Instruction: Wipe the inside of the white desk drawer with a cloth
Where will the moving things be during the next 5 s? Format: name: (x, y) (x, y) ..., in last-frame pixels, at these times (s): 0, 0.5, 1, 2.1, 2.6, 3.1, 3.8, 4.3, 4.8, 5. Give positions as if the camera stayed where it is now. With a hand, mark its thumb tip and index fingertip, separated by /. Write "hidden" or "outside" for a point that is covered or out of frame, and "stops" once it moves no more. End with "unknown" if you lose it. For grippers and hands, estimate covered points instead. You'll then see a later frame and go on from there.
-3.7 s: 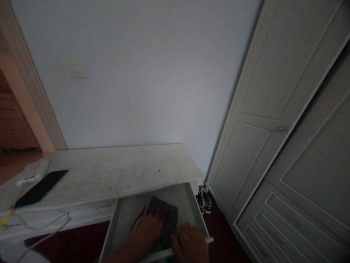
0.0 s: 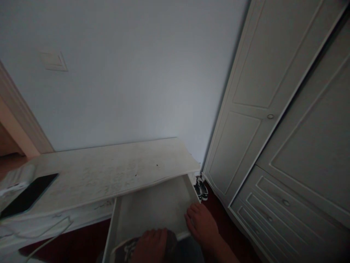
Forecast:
dark patterned cloth: (145, 248) (150, 247) (154, 244) (167, 240) (163, 240) (151, 240) (164, 236) (150, 219) (157, 220) (158, 219)
left hand: (161, 260)/(167, 235) outside/(163, 235) (168, 256)/(170, 232) (181, 248)/(178, 230) (161, 248)/(169, 229) (159, 229)/(156, 236) (171, 212)/(166, 215) (153, 228)/(149, 203) (160, 216)/(157, 217) (160, 209)/(161, 207)
right hand: (185, 215)/(187, 219) (186, 213)/(183, 213) (191, 207)/(186, 204) (186, 214)/(182, 210) (184, 219)/(181, 211) (179, 224)/(180, 213) (178, 224)/(180, 208) (177, 227)/(179, 209) (176, 229)/(179, 212) (176, 228)/(180, 212)

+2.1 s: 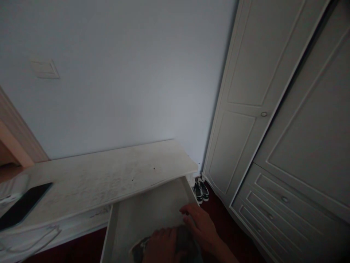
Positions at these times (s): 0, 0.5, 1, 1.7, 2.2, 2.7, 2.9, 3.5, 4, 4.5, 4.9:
dark patterned cloth: (167, 245) (163, 246) (150, 247) (163, 241) (149, 224) (156, 225) (157, 224) (153, 227) (147, 213) (168, 197) (175, 199)
left hand: (180, 253)/(177, 234) (160, 255)/(169, 234) (157, 234)/(155, 242) (170, 215)/(165, 219) (151, 234)/(148, 208) (159, 221)/(156, 221) (158, 213)/(159, 211) (157, 214)/(157, 201) (155, 213)/(150, 195) (174, 193)/(172, 182) (185, 213)/(181, 190)
right hand: (184, 217)/(181, 213) (182, 222)/(180, 214) (178, 228)/(179, 217) (176, 228)/(178, 211) (175, 232)/(178, 212) (175, 233)/(178, 215) (175, 233)/(179, 215) (175, 235)/(179, 216) (175, 236)/(179, 218) (175, 238)/(180, 222) (176, 235)/(180, 221)

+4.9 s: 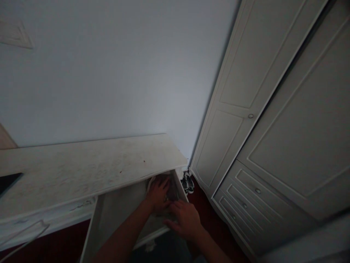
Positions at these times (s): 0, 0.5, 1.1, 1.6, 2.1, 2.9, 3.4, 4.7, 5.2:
dark patterned cloth: (164, 191) (132, 199) (151, 189) (163, 189) (141, 210) (126, 201) hidden (131, 207) (162, 189)
left hand: (172, 204)/(170, 183) (137, 202)/(138, 187) (152, 188)/(156, 180) (168, 191)/(171, 183) (142, 220)/(149, 207) (124, 209)/(133, 188) unknown
right hand: (163, 223)/(167, 212) (166, 220)/(170, 216) (166, 222)/(170, 221) (168, 221)/(172, 221) (166, 216)/(174, 218) (165, 220)/(173, 219) (163, 235)/(171, 221) (163, 231)/(170, 217) (163, 233)/(170, 218)

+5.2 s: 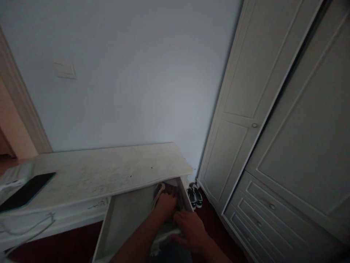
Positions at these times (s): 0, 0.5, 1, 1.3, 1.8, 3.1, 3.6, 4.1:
dark patterned cloth: (168, 197) (142, 216) (143, 217) (128, 197) (101, 232) hidden hidden outside
left hand: (176, 208)/(177, 198) (145, 214)/(144, 213) (140, 209)/(145, 204) (112, 192)/(112, 189) (100, 216)/(95, 207) unknown

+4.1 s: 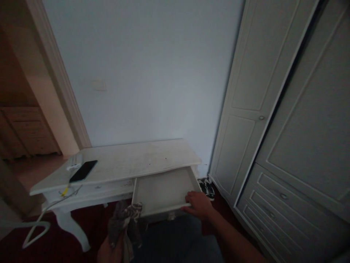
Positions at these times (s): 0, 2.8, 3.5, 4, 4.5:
dark patterned cloth: (125, 225) (177, 210) (149, 214) (180, 206) (167, 215)
left hand: (124, 228)/(124, 226) (179, 207)/(176, 205) (151, 209)/(151, 210) (185, 199)/(178, 202) (162, 215)/(170, 204)
right hand: (181, 209)/(188, 204) (185, 201)/(188, 203) stops

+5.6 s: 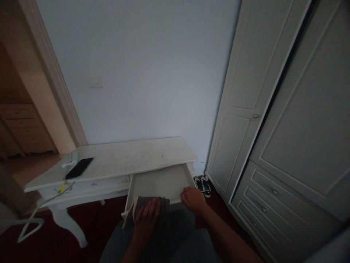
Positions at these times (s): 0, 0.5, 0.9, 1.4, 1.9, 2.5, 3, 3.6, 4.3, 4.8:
dark patterned cloth: (149, 212) (155, 212) (154, 204) (152, 211) (155, 200) (151, 209) (158, 208) (149, 188) (154, 190) (161, 185)
left hand: (151, 215)/(160, 203) (151, 212)/(159, 199) (160, 205)/(161, 196) (151, 211)/(158, 198) (157, 200)/(158, 198) (154, 213)/(158, 202) (154, 215)/(159, 201) (157, 191)/(155, 184) (149, 184)/(150, 181) (166, 208)/(166, 186)
right hand: (181, 193)/(184, 198) (181, 194)/(184, 198) (181, 194)/(184, 199) (181, 194)/(184, 198) (181, 193)/(184, 198) (181, 193)/(184, 198) (181, 193)/(184, 198) (178, 187)/(177, 192) (162, 180)/(164, 180) (154, 194)/(162, 185)

